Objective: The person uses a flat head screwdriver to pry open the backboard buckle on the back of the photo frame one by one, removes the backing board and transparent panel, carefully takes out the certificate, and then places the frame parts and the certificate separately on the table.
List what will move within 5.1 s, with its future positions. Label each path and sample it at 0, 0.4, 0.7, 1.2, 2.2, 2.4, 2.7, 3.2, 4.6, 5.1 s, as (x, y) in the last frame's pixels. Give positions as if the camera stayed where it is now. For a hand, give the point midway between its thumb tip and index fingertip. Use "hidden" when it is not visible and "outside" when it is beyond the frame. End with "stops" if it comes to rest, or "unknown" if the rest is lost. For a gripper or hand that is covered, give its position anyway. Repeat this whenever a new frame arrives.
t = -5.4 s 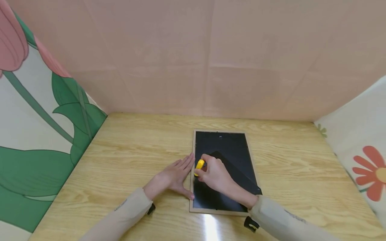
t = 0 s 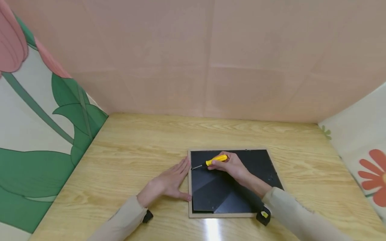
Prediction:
yellow flat head screwdriver: (210, 163) (209, 163) (205, 158) (198, 159) (201, 157) (197, 157) (193, 157) (197, 157) (263, 182) (263, 186)
right hand: (220, 162) (217, 163) (213, 159) (205, 158) (207, 156) (202, 156) (199, 155) (204, 153) (272, 179) (275, 184)

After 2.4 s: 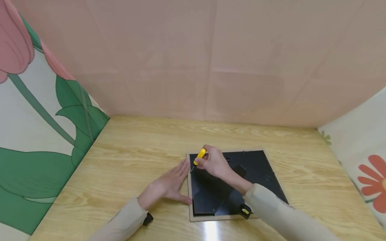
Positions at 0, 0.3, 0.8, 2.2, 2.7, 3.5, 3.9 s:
yellow flat head screwdriver: (198, 160) (194, 159) (198, 160) (264, 186) (263, 189) (244, 210) (228, 217)
left hand: (198, 182) (199, 183) (198, 182) (200, 182) (209, 210) (197, 174) (202, 165)
right hand: (203, 159) (200, 158) (205, 156) (273, 182) (275, 188) (255, 208) (240, 216)

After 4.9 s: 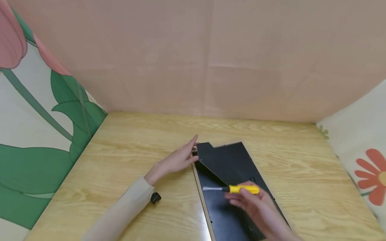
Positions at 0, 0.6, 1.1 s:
yellow flat head screwdriver: (232, 189) (238, 195) (200, 171)
left hand: (207, 147) (232, 154) (235, 154)
right hand: (245, 187) (251, 191) (209, 169)

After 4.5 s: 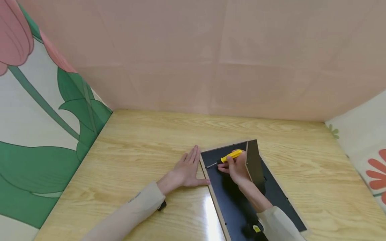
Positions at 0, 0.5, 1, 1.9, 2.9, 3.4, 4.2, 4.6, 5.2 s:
wooden photo frame with black backing: (247, 189) (247, 189) (248, 189) (249, 189) (249, 191) (249, 191) (225, 171) (225, 162) (231, 168)
yellow flat head screwdriver: (224, 159) (224, 159) (220, 156) (209, 158) (212, 161) (216, 177) (268, 183) (249, 185) (225, 205)
right hand: (237, 155) (235, 154) (230, 152) (216, 156) (218, 160) (223, 173) (278, 175) (259, 181) (237, 200)

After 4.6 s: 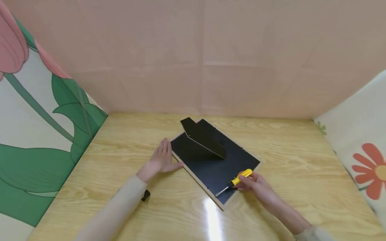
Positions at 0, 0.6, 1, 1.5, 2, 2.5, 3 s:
wooden photo frame with black backing: (213, 159) (218, 165) (216, 166) (218, 163) stops
yellow flat head screwdriver: (235, 181) (211, 200) (224, 175) (216, 176) (215, 175) (214, 173) (211, 175)
left hand: (183, 152) (195, 143) (201, 173) (203, 174) (199, 171) stops
right hand: (244, 177) (222, 195) (234, 172) (228, 173) (227, 173) (224, 171) (222, 175)

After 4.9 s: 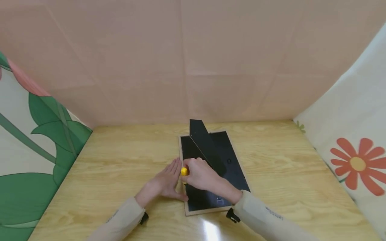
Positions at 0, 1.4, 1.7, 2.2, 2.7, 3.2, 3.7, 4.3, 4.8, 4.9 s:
wooden photo frame with black backing: (212, 169) (212, 170) (213, 170) (211, 172) (207, 175) (200, 180) (207, 195) (206, 180) stops
yellow flat head screwdriver: (185, 174) (227, 182) (244, 181) (270, 178) (266, 185) (282, 191) (276, 190) (269, 187) stops
left hand: (192, 179) (202, 162) (201, 167) (194, 176) (191, 179) (191, 195) (211, 225) (223, 211) (223, 213) (222, 216)
right hand: (189, 175) (238, 176) (257, 180) (278, 181) (277, 190) (292, 201) (287, 199) (279, 195) stops

